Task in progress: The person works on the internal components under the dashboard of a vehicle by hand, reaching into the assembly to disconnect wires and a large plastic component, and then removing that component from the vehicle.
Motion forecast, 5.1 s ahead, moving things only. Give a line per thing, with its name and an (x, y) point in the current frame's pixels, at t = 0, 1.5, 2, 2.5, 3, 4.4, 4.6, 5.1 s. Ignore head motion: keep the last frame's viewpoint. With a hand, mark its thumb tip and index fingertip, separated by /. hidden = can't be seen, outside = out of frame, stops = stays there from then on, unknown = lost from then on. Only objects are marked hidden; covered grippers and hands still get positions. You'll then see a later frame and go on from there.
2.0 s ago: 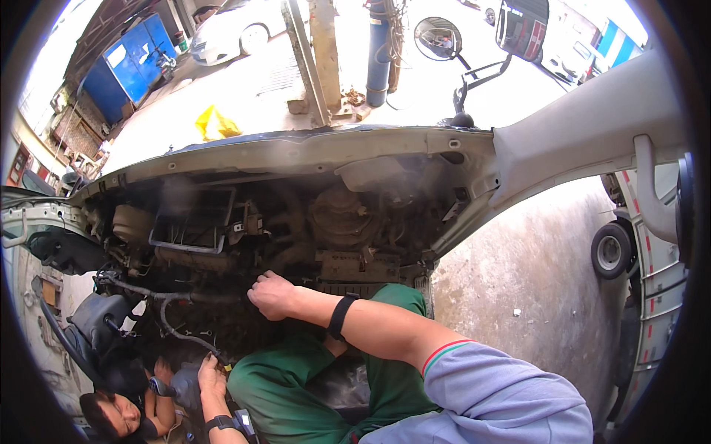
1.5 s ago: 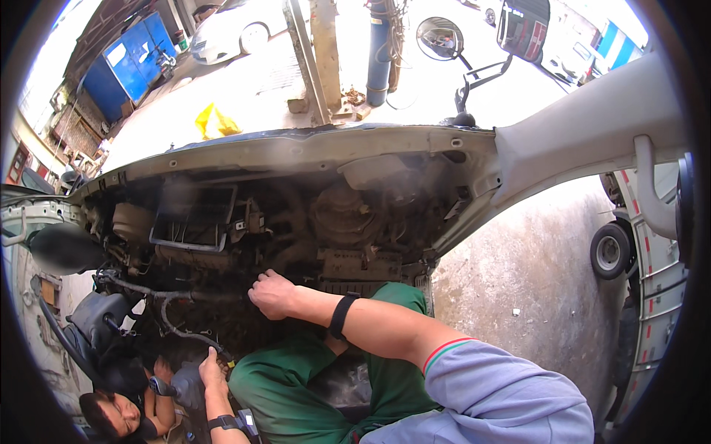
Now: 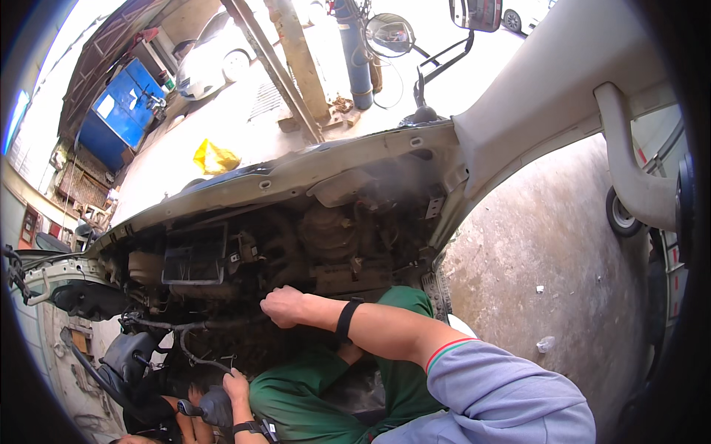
left hand: (233, 367)/(237, 377) (238, 359)/(230, 360) (237, 358)/(230, 360) (238, 355)/(231, 357) stops
right hand: (280, 317)/(279, 313) (274, 290)/(268, 280) (277, 292)/(268, 280) (280, 294)/(268, 279) (285, 288)/(273, 271) (283, 293)/(271, 277) (270, 281)/(260, 268) (283, 287)/(271, 275)

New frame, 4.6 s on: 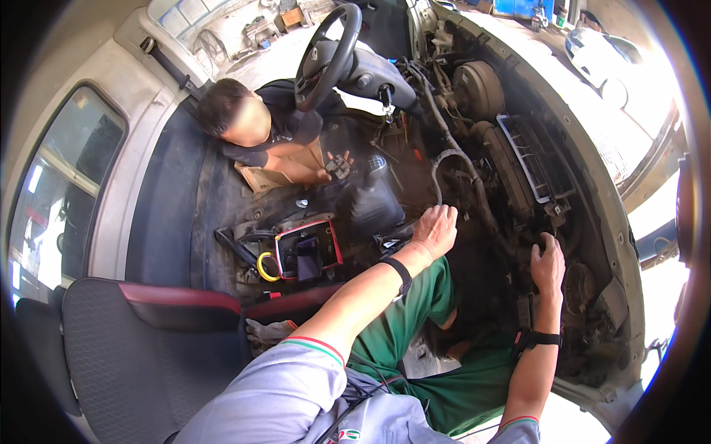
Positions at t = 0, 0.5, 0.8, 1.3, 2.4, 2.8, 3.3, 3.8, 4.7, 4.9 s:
left hand: (451, 226)/(449, 219) (449, 224)/(448, 217) (448, 226)/(448, 219) (444, 224)/(442, 219) (510, 263)/(514, 250) (503, 267)/(503, 255) (504, 269)/(506, 252) (507, 271)/(507, 255) (507, 274)/(508, 262) (506, 274)/(508, 261)
right hand: (536, 249)/(544, 235) (527, 261)/(534, 244) (528, 262)/(536, 245) (522, 262)/(528, 251) (554, 226)/(551, 222) (535, 211)/(529, 214) (535, 200)/(521, 216) (536, 198)/(519, 218) (537, 197)/(521, 221) (539, 198)/(525, 213)

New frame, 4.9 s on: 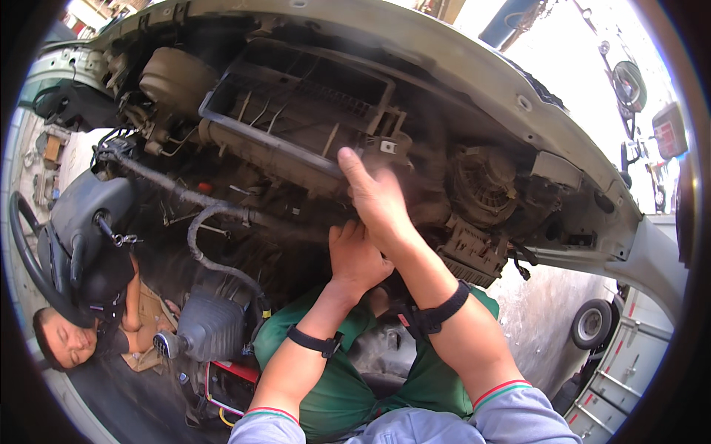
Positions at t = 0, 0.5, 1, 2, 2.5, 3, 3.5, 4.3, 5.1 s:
grey taped wiring harness: (228, 209) (233, 201) (240, 198) (243, 189) (255, 178) (258, 173) (258, 172) (257, 171) (256, 176)
left hand: (389, 247)/(378, 233) (398, 239)/(382, 227) (402, 240)/(386, 227) (402, 238)/(387, 226) (407, 232)/(396, 225) (411, 230)/(400, 230) (408, 228)/(402, 227) (411, 231)/(404, 222) (408, 233)/(396, 224)
right hand: (345, 151)/(344, 175) (356, 147)/(365, 177) (361, 145)/(367, 177) (359, 195)/(378, 194) (355, 196)/(384, 194) (356, 193)/(387, 191) (356, 191)/(383, 197) (356, 192)/(382, 194) (358, 193)/(377, 198)

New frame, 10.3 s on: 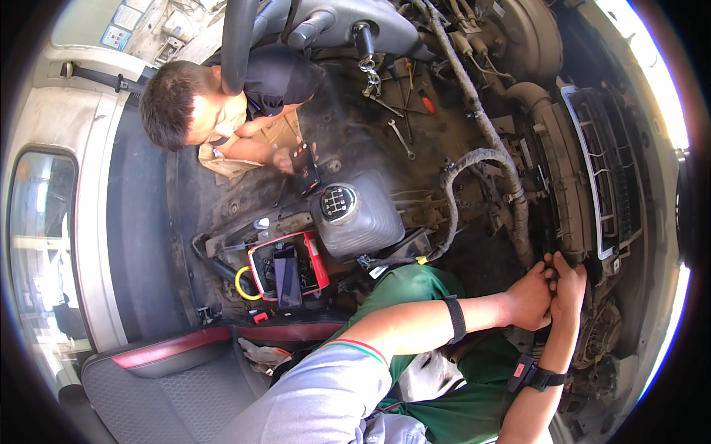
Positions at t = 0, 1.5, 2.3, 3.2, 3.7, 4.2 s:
grey taped wiring harness: (505, 160) (505, 155) (499, 158) (491, 161) (493, 158) (494, 164)
left hand: (547, 317)/(540, 304) (546, 315)/(546, 299) (545, 314)/(544, 298) (538, 311)/(551, 296) (530, 300)/(541, 277) (538, 288)/(541, 279)
right hand: (558, 253)/(555, 254) (556, 260)/(559, 256) (555, 265)/(557, 266) (546, 264)/(549, 276) (525, 256)/(530, 263) (521, 255)/(524, 254)

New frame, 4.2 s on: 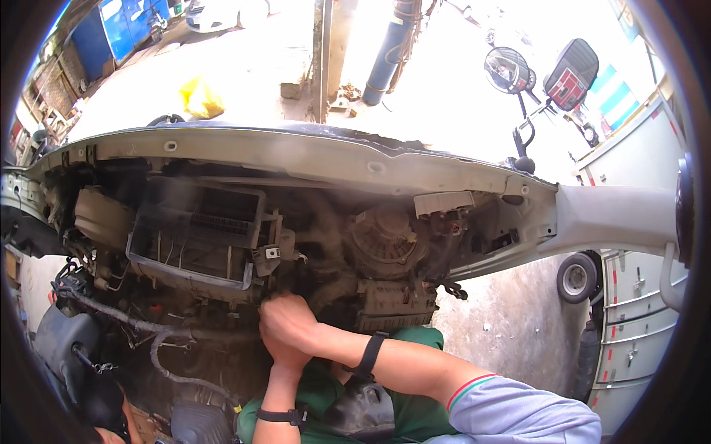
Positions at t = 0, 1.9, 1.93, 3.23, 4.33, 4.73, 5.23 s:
grey taped wiring harness: (176, 332) (177, 325) (177, 325) (179, 316) (178, 311) stops
left hand: (301, 314)/(294, 310) (323, 317)/(306, 302) (322, 317)/(306, 301) stops
right hand: (265, 324)/(268, 318) (277, 309)/(284, 307) (276, 309)/(284, 307) (273, 304)/(280, 302) stops

